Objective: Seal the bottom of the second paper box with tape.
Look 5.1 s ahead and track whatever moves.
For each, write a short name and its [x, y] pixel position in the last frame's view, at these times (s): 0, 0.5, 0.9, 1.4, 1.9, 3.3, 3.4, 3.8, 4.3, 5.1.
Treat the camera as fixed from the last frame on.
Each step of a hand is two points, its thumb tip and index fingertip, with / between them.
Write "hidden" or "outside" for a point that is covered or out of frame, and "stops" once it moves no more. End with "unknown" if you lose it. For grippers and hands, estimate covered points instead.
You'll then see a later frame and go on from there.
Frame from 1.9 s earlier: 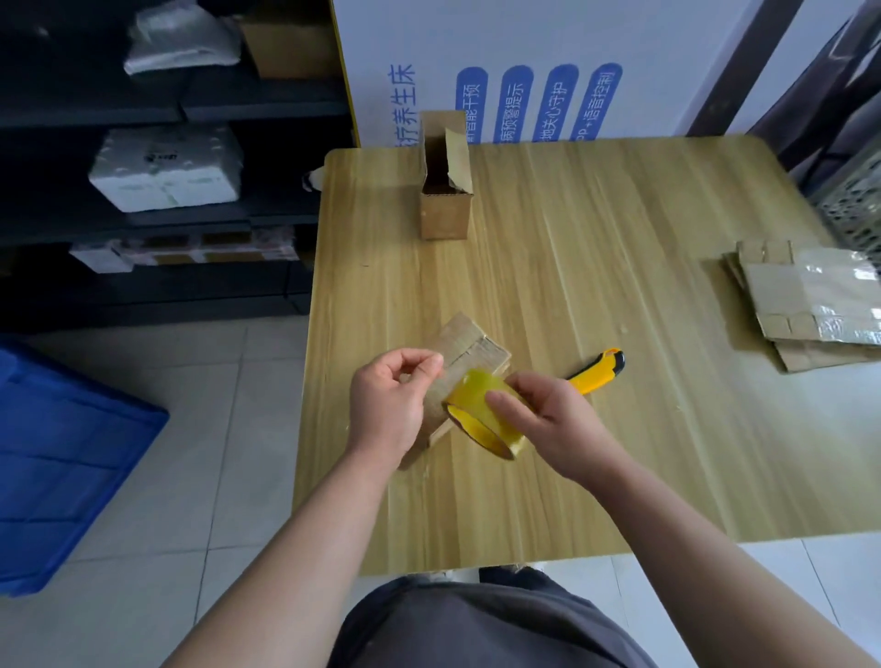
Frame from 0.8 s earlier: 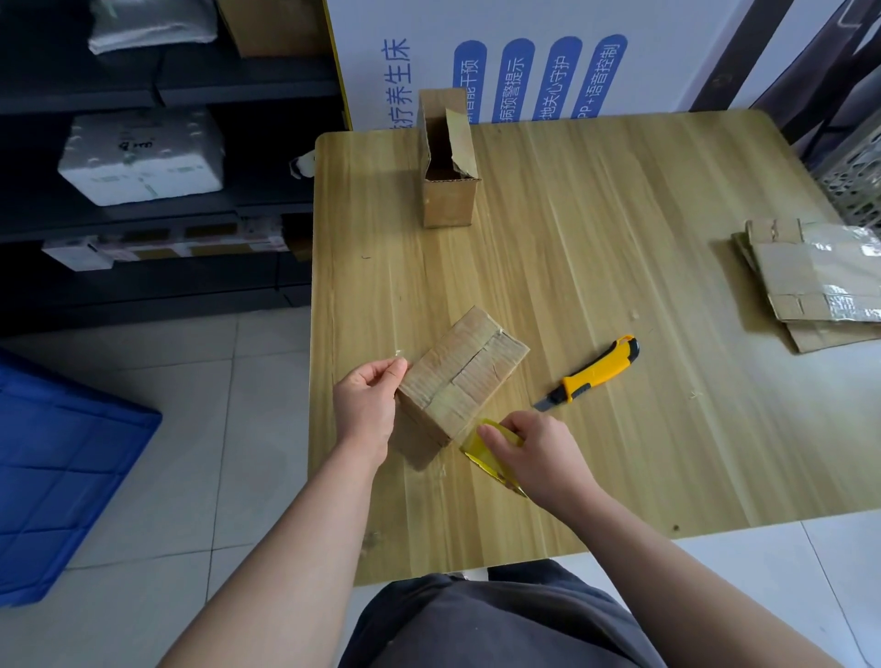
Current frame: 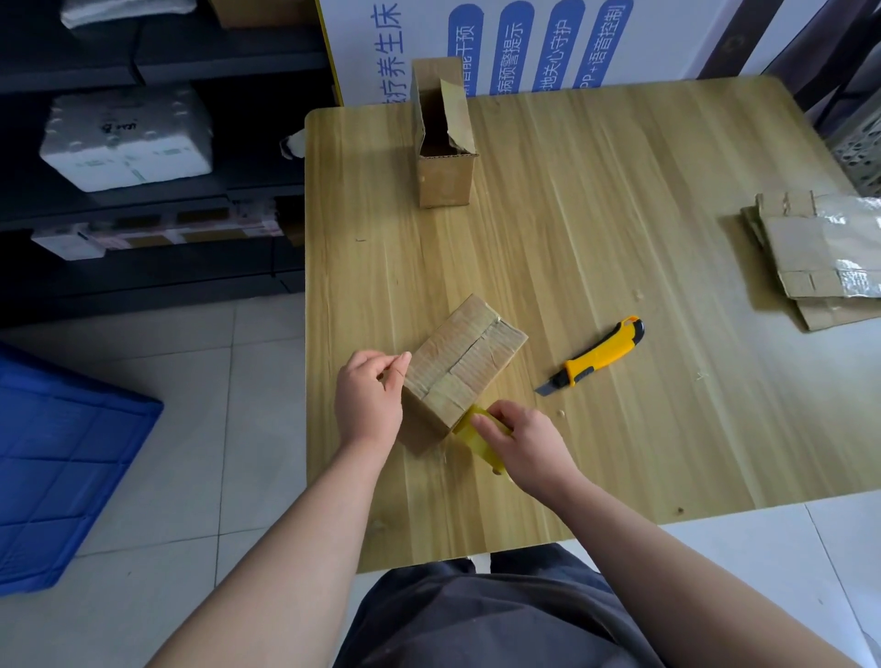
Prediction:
small brown cardboard box: [463, 364] [465, 367] [468, 364] [470, 365] [470, 364] [481, 353] [481, 353] [483, 349] [461, 336] [449, 332]
yellow tape roll: [483, 438] [488, 444] [494, 455] [509, 459] [523, 467] [527, 466] [515, 466] [502, 471] [486, 438] [475, 430]
yellow and black utility knife: [596, 355] [596, 355] [596, 355] [596, 355] [596, 355] [583, 377] [588, 379] [578, 384] [518, 351] [513, 355]
left hand: [402, 353]/[399, 362] [400, 352]/[388, 399] [396, 352]/[401, 350] [444, 383]/[377, 389] [440, 388]/[433, 409] [520, 426]/[507, 427] [501, 428]/[498, 426] [488, 420]/[484, 423] [460, 394]/[432, 394] [453, 394]/[433, 354]
right hand: [475, 412]/[481, 429] [482, 418]/[485, 436] [502, 435]/[494, 449] [510, 440]/[509, 455] [522, 447]/[526, 465] [575, 384]/[566, 370] [575, 384]/[560, 378] [546, 392]/[537, 392] [507, 346]/[518, 363] [499, 355]/[493, 358]

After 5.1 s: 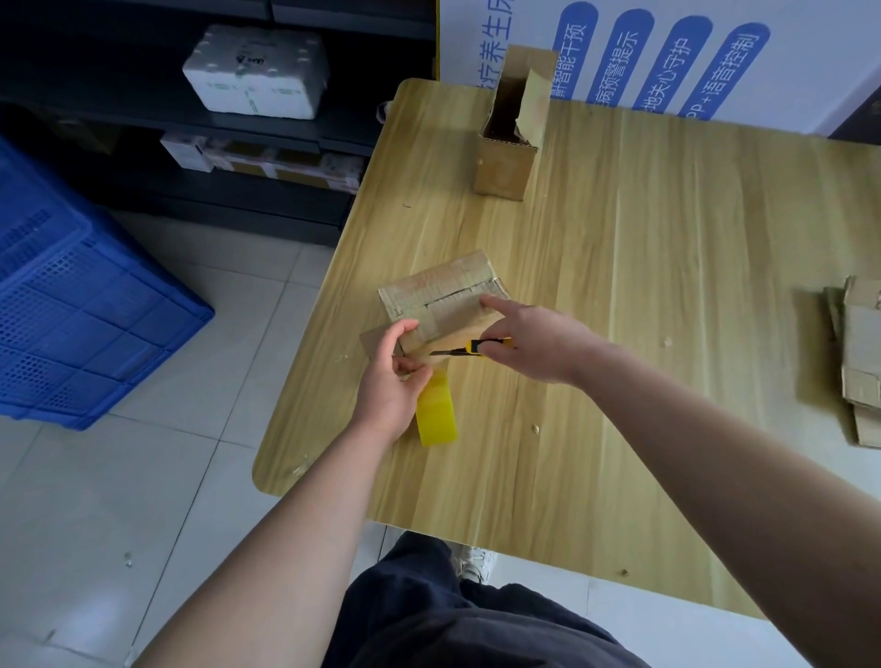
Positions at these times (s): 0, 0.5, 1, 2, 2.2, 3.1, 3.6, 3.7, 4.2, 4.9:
small brown cardboard box: [440, 304] [442, 303] [451, 306] [442, 310] [446, 312] [445, 310] [444, 308] [440, 307] [433, 291] [435, 284]
yellow tape roll: [435, 408] [424, 408] [417, 417] [387, 430] [370, 413] [375, 449] [364, 443] stops
yellow and black utility knife: [493, 346] [486, 345] [545, 394] [538, 424] stops
left hand: [428, 366]/[419, 321] [427, 364]/[424, 324] [431, 378]/[424, 322] [396, 399]/[389, 387] [379, 400]/[362, 364] [401, 402]/[402, 393] [387, 380]/[398, 382] [381, 379]/[395, 369] [441, 341]/[383, 307] [433, 321]/[396, 308]
right hand: [479, 342]/[478, 346] [475, 344]/[490, 352] [517, 398]/[521, 390] [499, 355]/[469, 309] [506, 358]/[471, 312] [506, 354]/[473, 312] [506, 349]/[472, 315] [504, 345]/[470, 311] [483, 313]/[474, 284] [476, 298]/[494, 264]

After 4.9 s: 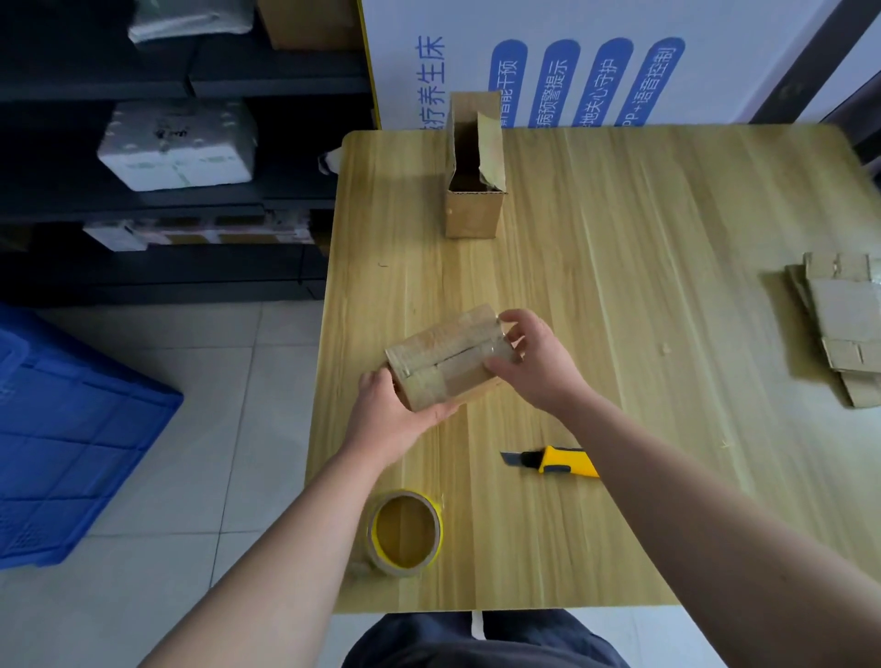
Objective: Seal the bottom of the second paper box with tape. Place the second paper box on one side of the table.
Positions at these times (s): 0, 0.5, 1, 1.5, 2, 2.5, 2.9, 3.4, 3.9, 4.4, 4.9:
small brown cardboard box: [449, 358] [465, 349] [500, 377] [503, 342] [529, 330] [572, 243] [568, 174] [559, 158] [559, 167] stops
left hand: [452, 393]/[406, 381] [410, 340]/[410, 346] [428, 341]/[447, 376] [453, 337]/[431, 319] [530, 357]/[509, 360] [561, 251]/[547, 284] [565, 162]/[556, 197] [573, 143]/[547, 176] [692, 239]/[646, 188] outside outside
right hand: [488, 358]/[496, 319] [518, 339]/[529, 333] [564, 347]/[561, 376] [575, 326]/[574, 323] [549, 357]/[543, 364] [597, 266]/[606, 278] [606, 176]/[597, 193] [605, 162]/[607, 161] [706, 243]/[716, 204] outside outside

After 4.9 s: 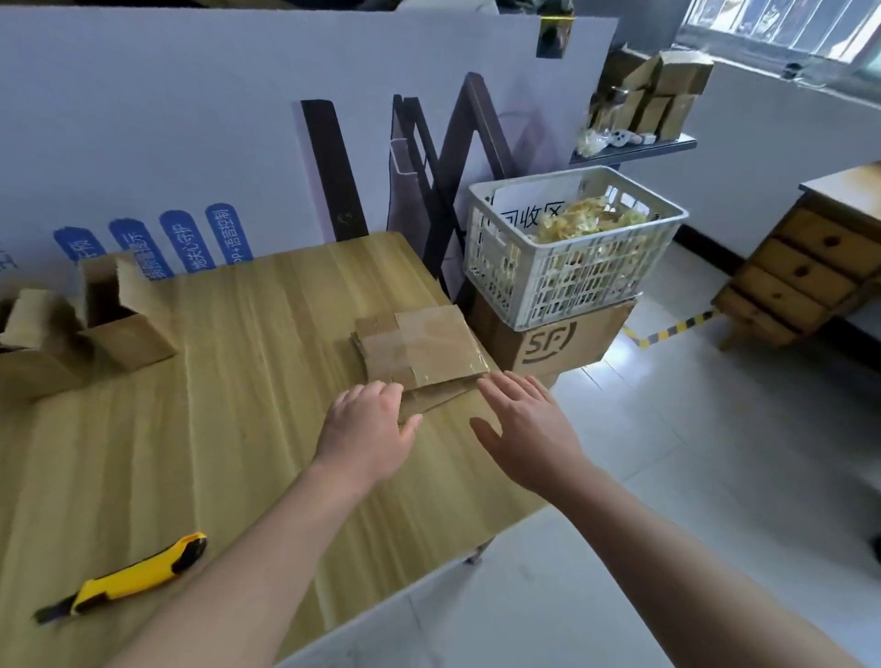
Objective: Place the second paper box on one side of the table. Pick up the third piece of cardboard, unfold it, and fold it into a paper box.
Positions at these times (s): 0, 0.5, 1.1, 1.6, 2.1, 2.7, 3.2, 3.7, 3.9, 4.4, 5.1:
brown foldable cardboard box with old tape: [420, 347] [420, 347] [420, 347] [420, 347] [423, 357] [426, 350] [435, 366] [416, 495] [388, 571] [245, 647] [92, 650]
left hand: [419, 409]/[397, 395] [450, 351]/[429, 350] [438, 316]/[416, 321] [449, 338]/[427, 351] [435, 370]/[429, 389] [447, 362]/[438, 376] [466, 384]/[451, 399] [462, 544]/[455, 551] [431, 645]/[412, 659] outside outside
right hand: [467, 416]/[472, 373] [497, 344]/[494, 317] [469, 296]/[456, 281] [466, 300]/[445, 293] [439, 321]/[415, 311] [438, 317]/[405, 298] [447, 324]/[404, 308] [432, 435]/[379, 414] [413, 497]/[358, 472] [283, 566]/[234, 530] [137, 597]/[128, 545]

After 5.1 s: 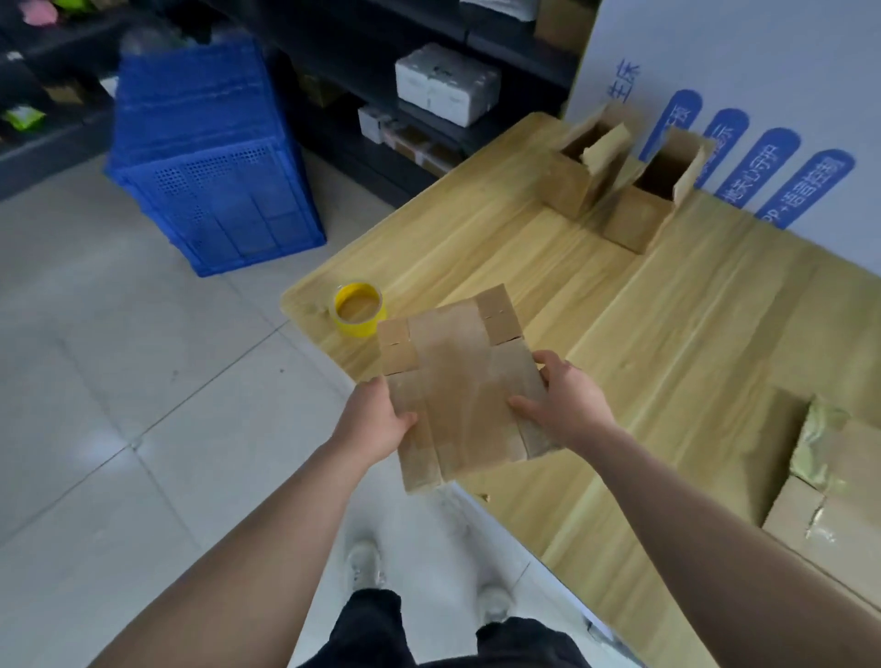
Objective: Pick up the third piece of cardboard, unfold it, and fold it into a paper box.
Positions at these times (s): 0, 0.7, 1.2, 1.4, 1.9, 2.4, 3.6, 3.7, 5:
brown foldable cardboard box with old tape: [463, 387] [474, 372] [502, 332] [490, 334] [469, 338] [450, 337] [453, 334] [454, 336] [455, 351]
left hand: [413, 413]/[398, 392] [430, 372]/[420, 354] [465, 275]/[461, 246] [458, 274]/[457, 270] [431, 279]/[437, 276] [418, 261]/[437, 258] [425, 308]/[453, 263] [418, 316]/[452, 264] [423, 319]/[432, 291]
right hand: [511, 398]/[531, 360] [523, 375]/[533, 347] [552, 321]/[549, 297] [536, 332]/[543, 315] [521, 367]/[530, 362] [495, 370]/[502, 344] [470, 343]/[495, 351] [469, 345]/[489, 348] [507, 352]/[498, 345]

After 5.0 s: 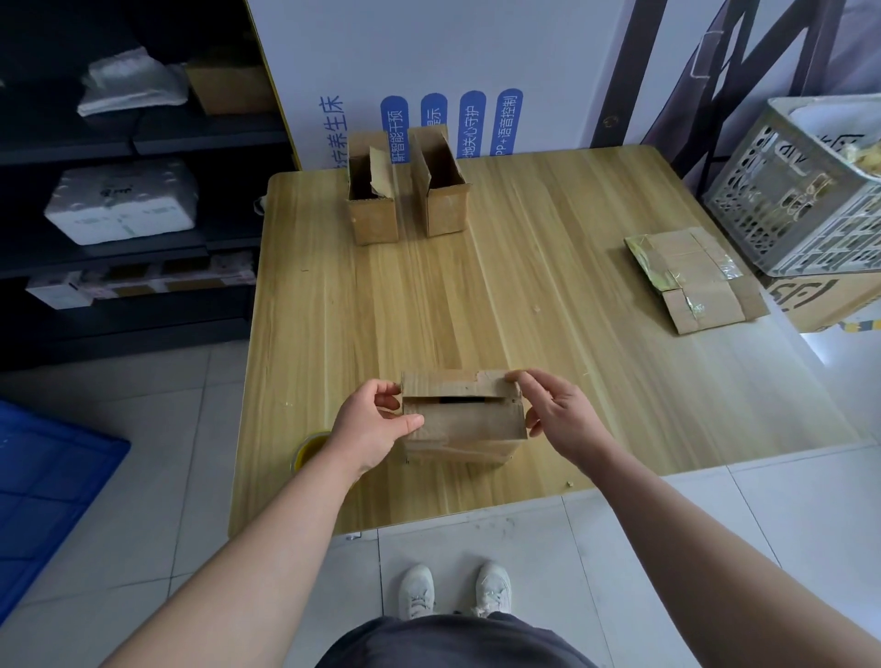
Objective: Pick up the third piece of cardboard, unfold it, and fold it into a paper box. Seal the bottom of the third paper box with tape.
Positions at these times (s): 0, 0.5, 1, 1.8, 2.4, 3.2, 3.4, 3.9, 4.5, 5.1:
yellow tape roll: [318, 457] [318, 457] [318, 457] [318, 457] [318, 457] [318, 457] [318, 457] [327, 462] [426, 376] [462, 374]
left hand: [422, 417]/[401, 389] [412, 394]/[397, 393] [355, 423]/[373, 409] [342, 415]/[343, 411] [360, 408]/[366, 413] [367, 391]/[371, 388] [377, 407]/[379, 381] [360, 477]/[334, 430] [444, 375]/[433, 340] [444, 348]/[441, 348]
right hand: [518, 378]/[502, 379] [504, 399]/[499, 393] [470, 410]/[471, 387] [473, 409]/[473, 386] [473, 408]/[475, 385] [472, 407]/[476, 387] [472, 405]/[476, 386] [475, 410]/[477, 385] [480, 407]/[475, 380] [485, 404]/[472, 391]

